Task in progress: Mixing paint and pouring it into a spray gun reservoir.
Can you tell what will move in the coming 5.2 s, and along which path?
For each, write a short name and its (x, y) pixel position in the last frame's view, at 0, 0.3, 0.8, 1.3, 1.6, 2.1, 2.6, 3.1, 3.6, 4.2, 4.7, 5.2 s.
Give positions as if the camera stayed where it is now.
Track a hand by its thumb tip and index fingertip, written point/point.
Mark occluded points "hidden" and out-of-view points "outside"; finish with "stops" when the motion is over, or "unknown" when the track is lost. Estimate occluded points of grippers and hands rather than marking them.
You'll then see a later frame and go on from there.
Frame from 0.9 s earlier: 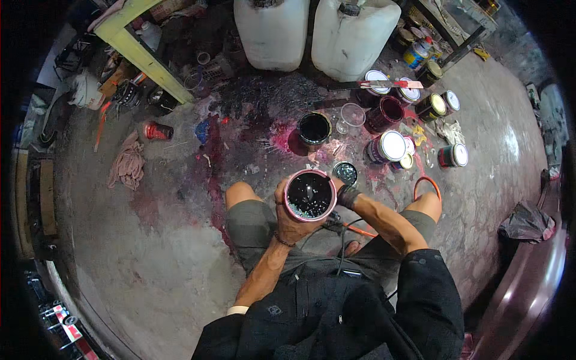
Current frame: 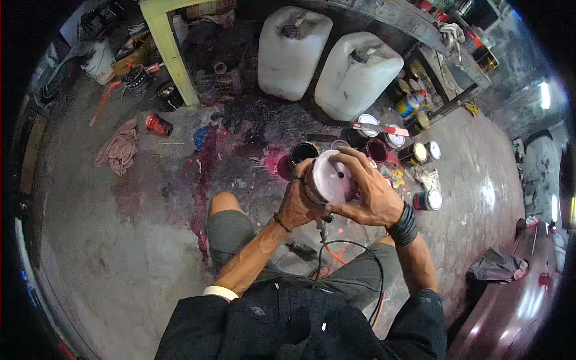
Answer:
spray gun with white paint cup: (324, 191) (331, 190) (328, 201) (329, 203) (326, 198) (324, 196) (319, 195) (303, 181) (300, 149) (294, 127) (293, 157) (280, 182)
pink-stained white cup lid: (335, 176) (345, 174) (340, 186) (341, 187) (335, 181) (332, 184) (326, 181) (302, 148) (325, 93) (320, 40) (321, 101) (309, 134)
left hand: (338, 210)/(316, 159) (343, 206)/(327, 151) (332, 217)/(328, 163) (337, 219)/(327, 162) (338, 218)/(325, 160) (336, 215)/(323, 164) (334, 206)/(318, 159) (317, 190)/(306, 148) (304, 210)/(247, 174) (307, 224)/(305, 208) (301, 226)/(295, 215) (300, 232)/(297, 220)
right hand: (337, 207)/(340, 158) (363, 196)/(330, 152) (362, 198)/(317, 176) (350, 207)/(324, 160) (339, 215)/(339, 154) (328, 214)/(328, 152) (316, 211)/(329, 150) (312, 229)/(310, 191) (293, 197)/(287, 182) (291, 190)/(279, 173) (281, 214)/(281, 209) (283, 227)/(277, 218)

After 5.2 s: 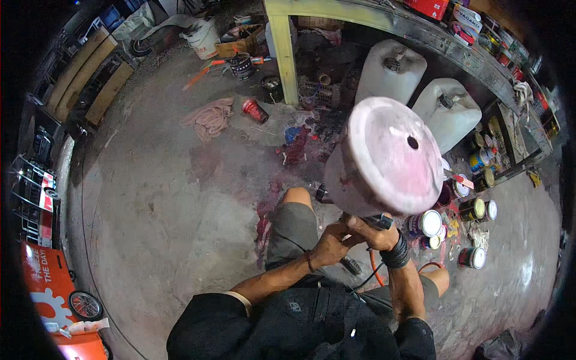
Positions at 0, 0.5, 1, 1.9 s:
spray gun with white paint cup: (360, 189) (339, 224) (333, 222) (338, 216)
pink-stained white cup lid: (396, 155) (348, 216) (363, 203) (372, 193)
left hand: (360, 239)/(361, 228) (342, 255)/(344, 249) (343, 255)/(347, 243) (348, 258)/(347, 247)
right hand: (352, 226)/(348, 218) (349, 245)/(344, 235) (348, 246)/(345, 237) (339, 243)/(338, 237)

